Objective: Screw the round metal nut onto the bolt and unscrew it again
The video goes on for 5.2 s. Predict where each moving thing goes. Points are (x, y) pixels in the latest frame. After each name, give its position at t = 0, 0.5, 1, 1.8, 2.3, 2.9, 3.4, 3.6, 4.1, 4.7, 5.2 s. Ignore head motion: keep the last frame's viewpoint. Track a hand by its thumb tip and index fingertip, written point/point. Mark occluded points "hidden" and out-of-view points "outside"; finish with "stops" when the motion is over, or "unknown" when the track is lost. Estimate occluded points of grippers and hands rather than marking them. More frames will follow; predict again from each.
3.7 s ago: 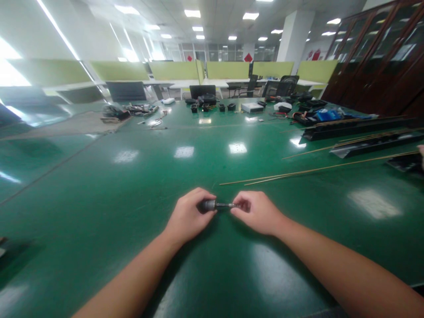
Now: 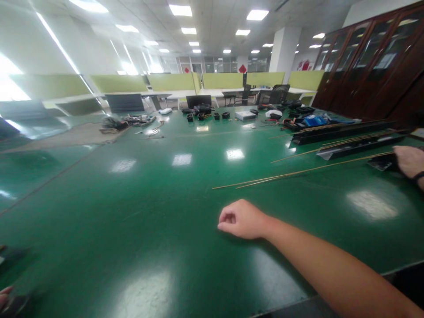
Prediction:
round metal nut: hidden hidden (137, 220) (210, 210) (207, 210) (212, 210) (209, 211) (209, 211) (211, 213) stops
right hand: (220, 228)/(221, 228) (220, 229)/(221, 228) (219, 228)/(221, 228) (220, 224)/(230, 225) (220, 227)/(228, 227) (219, 227)/(227, 226) (220, 220)/(220, 209) (221, 220)/(219, 204) (223, 218)/(220, 211) (224, 218)/(221, 213) (223, 220)/(222, 217)

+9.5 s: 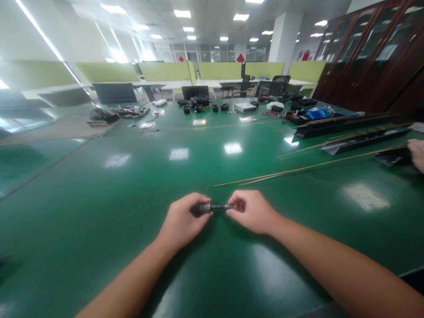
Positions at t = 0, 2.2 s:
dark metal bolt: (224, 207) (225, 222)
right hand: (230, 212)/(229, 210) (220, 232)/(222, 226)

